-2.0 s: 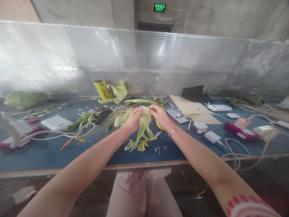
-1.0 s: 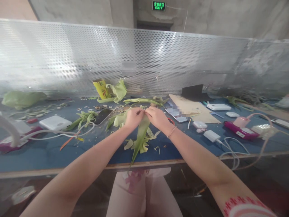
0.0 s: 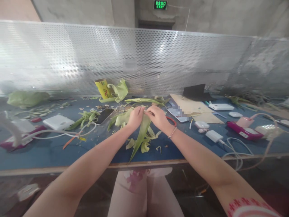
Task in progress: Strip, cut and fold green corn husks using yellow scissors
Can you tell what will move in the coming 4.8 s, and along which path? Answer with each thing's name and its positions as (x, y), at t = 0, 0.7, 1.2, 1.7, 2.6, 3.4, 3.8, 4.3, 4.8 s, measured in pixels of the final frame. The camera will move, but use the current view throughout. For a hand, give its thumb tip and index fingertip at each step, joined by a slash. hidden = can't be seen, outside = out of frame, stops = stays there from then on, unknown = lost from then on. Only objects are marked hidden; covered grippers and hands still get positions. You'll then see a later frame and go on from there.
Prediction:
long green corn husk: (143, 128) (146, 129) (151, 129) (150, 129) (145, 128) (150, 130) stops
right hand: (146, 112)/(147, 116) (148, 110)/(149, 112) (148, 112)/(148, 115) (147, 114)/(147, 113) (149, 109)/(146, 110) (148, 112)/(147, 113) (147, 111)/(146, 112) (147, 112)/(149, 117) (145, 114)/(146, 114)

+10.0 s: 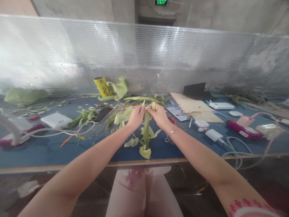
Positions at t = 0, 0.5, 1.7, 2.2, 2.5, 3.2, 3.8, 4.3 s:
long green corn husk: (146, 125) (145, 125) (145, 124) (144, 122) (143, 123) (144, 122) (144, 119) (146, 119)

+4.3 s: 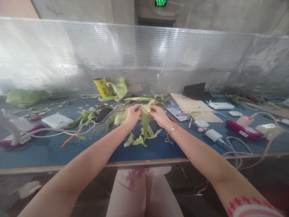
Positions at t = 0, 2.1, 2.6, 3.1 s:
corn stalk with leafy husks: (119, 90) (115, 87) (128, 87) (116, 95)
left hand: (144, 108)/(144, 107) (122, 91)/(120, 93) unknown
right hand: (146, 111)/(146, 111) (149, 107)/(145, 108) (132, 95)/(131, 95) (130, 97)/(130, 100)

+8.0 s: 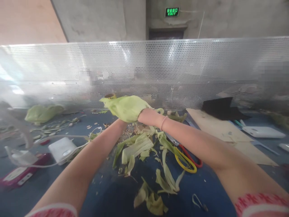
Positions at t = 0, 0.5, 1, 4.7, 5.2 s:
corn stalk with leafy husks: (129, 108) (132, 103) (142, 92) (139, 124) (139, 124)
right hand: (138, 117)/(132, 117) (139, 113)/(136, 113) (142, 104)/(142, 106) unknown

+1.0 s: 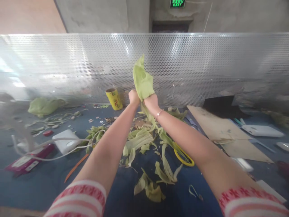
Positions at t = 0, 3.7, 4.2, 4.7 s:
corn stalk with leafy husks: (143, 87) (139, 118) stops
wide pale corn husk: hidden (145, 142) (147, 145) (146, 149)

